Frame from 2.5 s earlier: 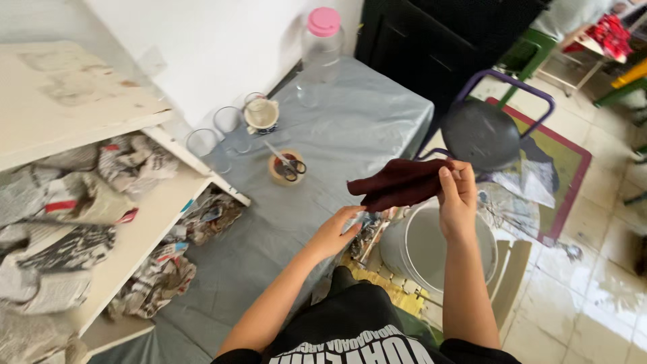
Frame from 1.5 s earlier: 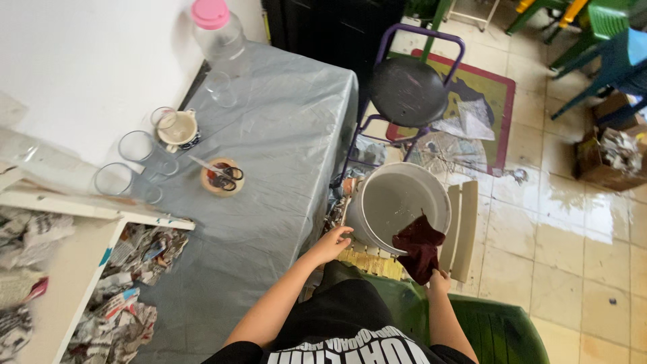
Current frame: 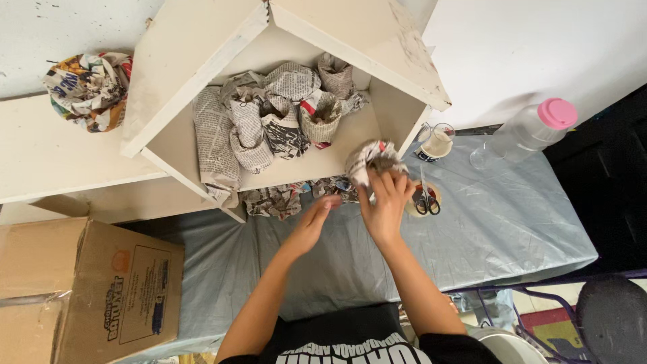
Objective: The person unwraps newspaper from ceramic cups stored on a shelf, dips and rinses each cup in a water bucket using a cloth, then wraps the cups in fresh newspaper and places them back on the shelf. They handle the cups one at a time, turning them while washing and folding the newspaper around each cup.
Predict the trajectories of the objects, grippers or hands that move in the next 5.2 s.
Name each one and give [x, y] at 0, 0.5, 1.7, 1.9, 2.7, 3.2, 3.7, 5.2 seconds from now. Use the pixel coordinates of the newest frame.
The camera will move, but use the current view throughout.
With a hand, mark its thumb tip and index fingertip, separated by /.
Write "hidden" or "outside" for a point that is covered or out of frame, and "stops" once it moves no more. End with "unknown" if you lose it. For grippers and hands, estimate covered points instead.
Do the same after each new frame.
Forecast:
newspaper sheet with red print: [374, 165] [344, 241] [347, 250] [348, 248] [333, 244] [339, 242] [340, 242] [338, 249]
striped ceramic cup: hidden hidden hidden hidden hidden hidden [342, 244] [406, 233]
left hand: [328, 204]/[339, 197] [339, 238]/[334, 239] [331, 243]/[329, 241] [324, 243]/[325, 239] [289, 233]/[285, 229] [329, 240]/[329, 227] [323, 223]/[317, 221] [309, 282]/[312, 254]
right hand: [358, 188]/[366, 171] [343, 262]/[337, 252] [349, 242]/[352, 241] [358, 237]/[362, 238] [375, 242]/[384, 242] [344, 255]/[359, 239] [364, 255]/[363, 242] [413, 235]/[411, 239]

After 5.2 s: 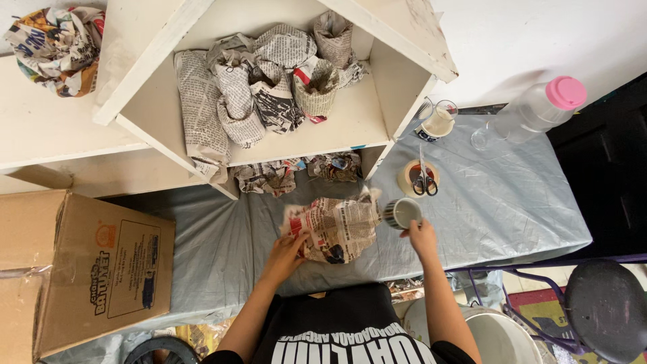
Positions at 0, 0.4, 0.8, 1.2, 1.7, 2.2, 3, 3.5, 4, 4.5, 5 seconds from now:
newspaper sheet with red print: [334, 229] [315, 234] [313, 232] [313, 222] [315, 222] [325, 222] [320, 219] [329, 228] [334, 169] [337, 152] [340, 135]
left hand: [305, 260]/[308, 233] [298, 261]/[300, 229] [293, 262]/[294, 225] [287, 242]/[268, 216] [283, 235]/[262, 218] [327, 250]/[327, 235] [306, 206]/[308, 222] [310, 207]/[297, 199] [329, 154]/[323, 144] [334, 153]/[324, 141] [339, 152]/[329, 130]
right hand: [409, 215]/[407, 219] [407, 214]/[436, 202] [338, 277]/[326, 235] [337, 235]/[334, 230] [308, 256]/[309, 230] [325, 261]/[315, 253] [328, 207]/[345, 203] [338, 221]/[334, 210] [337, 161]/[332, 144] [317, 160]/[318, 139] [384, 190]/[397, 176]

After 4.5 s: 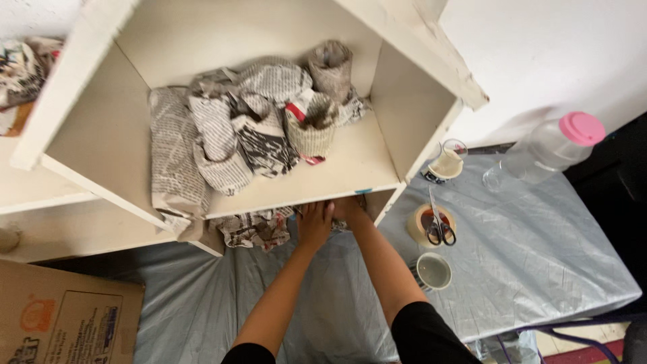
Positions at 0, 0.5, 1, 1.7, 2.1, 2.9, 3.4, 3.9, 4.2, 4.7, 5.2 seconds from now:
newspaper sheet with red print: [339, 201] [341, 183] [342, 168] [332, 185] [343, 182] [336, 183] hidden hidden hidden hidden hidden
striped ceramic cup: [432, 272] [432, 272] [432, 272] [432, 272] [432, 272] [444, 321] outside outside outside outside outside
crumpled newspaper bundle: [332, 212] [331, 208] [331, 192] [321, 194] [327, 190] [310, 202] stops
left hand: [335, 202]/[324, 189] [341, 201]/[329, 178] [346, 191]/[341, 159] [322, 169]/[316, 155] [344, 189]/[341, 160] [415, 327]/[421, 280] outside outside outside outside outside
right hand: [317, 210]/[317, 188] [394, 244]/[408, 226] [398, 261]/[415, 239] [336, 192]/[336, 170] [326, 206]/[336, 195] [414, 307]/[430, 308] outside outside outside outside outside

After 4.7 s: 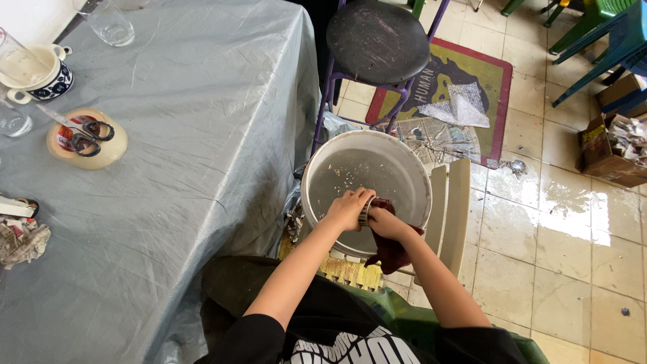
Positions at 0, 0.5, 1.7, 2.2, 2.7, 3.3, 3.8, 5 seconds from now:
striped ceramic cup: [365, 210] [364, 208] [363, 206] [356, 217] [347, 221] [364, 205] [357, 188] [380, 179]
left hand: [355, 230]/[372, 195] [352, 226]/[370, 192] [348, 215]/[370, 190] [343, 231]/[361, 200] [338, 242]/[345, 205] [348, 207]/[374, 190] [355, 194]/[376, 187] [376, 208]/[366, 152]
right hand: [364, 220]/[355, 215] [359, 214]/[349, 208] [356, 209]/[350, 201] [355, 213]/[349, 207] [353, 224]/[349, 219] [372, 219]/[359, 211] [374, 261]/[376, 242] [383, 179]/[391, 155]

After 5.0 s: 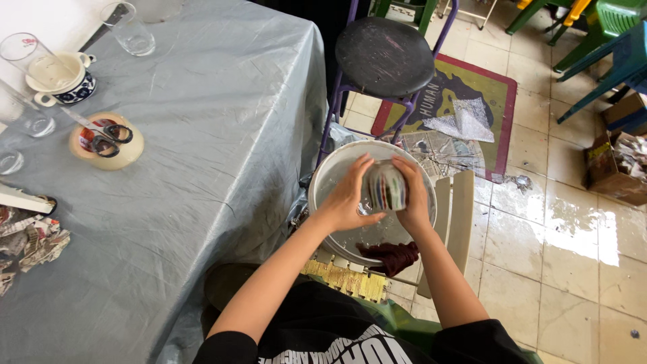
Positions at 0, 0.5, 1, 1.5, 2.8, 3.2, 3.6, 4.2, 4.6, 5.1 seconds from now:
striped ceramic cup: [385, 188] [386, 191] [384, 175] [288, 149] [11, 150] outside stops
tape roll with scissors on top: [106, 141] [106, 141] [106, 141] [106, 141] [106, 141] [96, 135] [117, 126] [202, 23] [189, 18] [173, 8]
small clear glass: [129, 29] [129, 29] [129, 29] [129, 29] [129, 29] [129, 29] [129, 29] [129, 29] [129, 29] [119, 39]
small crumpled newspaper wad: [42, 243] [42, 243] [42, 243] [4, 153] hidden hidden hidden hidden hidden hidden
left hand: [381, 217]/[372, 162] [378, 208]/[373, 167] [332, 191]/[330, 166] [115, 169]/[87, 149] outside [56, 265]/[31, 261] [116, 226]/[102, 216] [122, 198]/[112, 186] [112, 185]/[105, 175] [127, 184]/[116, 173]
right hand: [388, 189]/[396, 166] [392, 194]/[397, 169] [402, 167]/[398, 152] [308, 137]/[303, 125] [50, 162]/[63, 158] [102, 162]/[99, 125] [139, 160]/[133, 144] [218, 54]/[213, 36] [194, 55]/[188, 17] [138, 60]/[140, 57]

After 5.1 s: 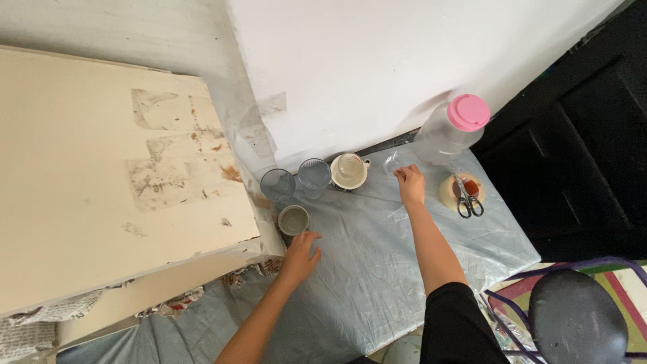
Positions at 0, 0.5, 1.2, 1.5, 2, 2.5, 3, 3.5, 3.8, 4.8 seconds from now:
small clear glass: [398, 164] [382, 154] stops
dark cup wrapped in newspaper with red stripe: [133, 225] [133, 225] [133, 225] [133, 225] [172, 186] [195, 315] [250, 329] [253, 312] [257, 320] [265, 319]
left hand: [320, 250]/[319, 235] [324, 244]/[322, 229] [244, 317]/[249, 297] [183, 325]/[189, 299] [187, 323]/[194, 298] [186, 324]/[164, 294] [242, 305]/[240, 295] [237, 316]/[234, 313] [242, 331]/[248, 322] [280, 313]/[256, 282]
right hand: [392, 169]/[395, 167] [377, 166]/[382, 144] [301, 296]/[292, 259] [244, 314]/[234, 276] [177, 191]/[210, 146] [225, 305]/[234, 274] [255, 324]/[279, 287] [250, 310]/[270, 274] [265, 325]/[281, 271] [291, 302]/[289, 286]

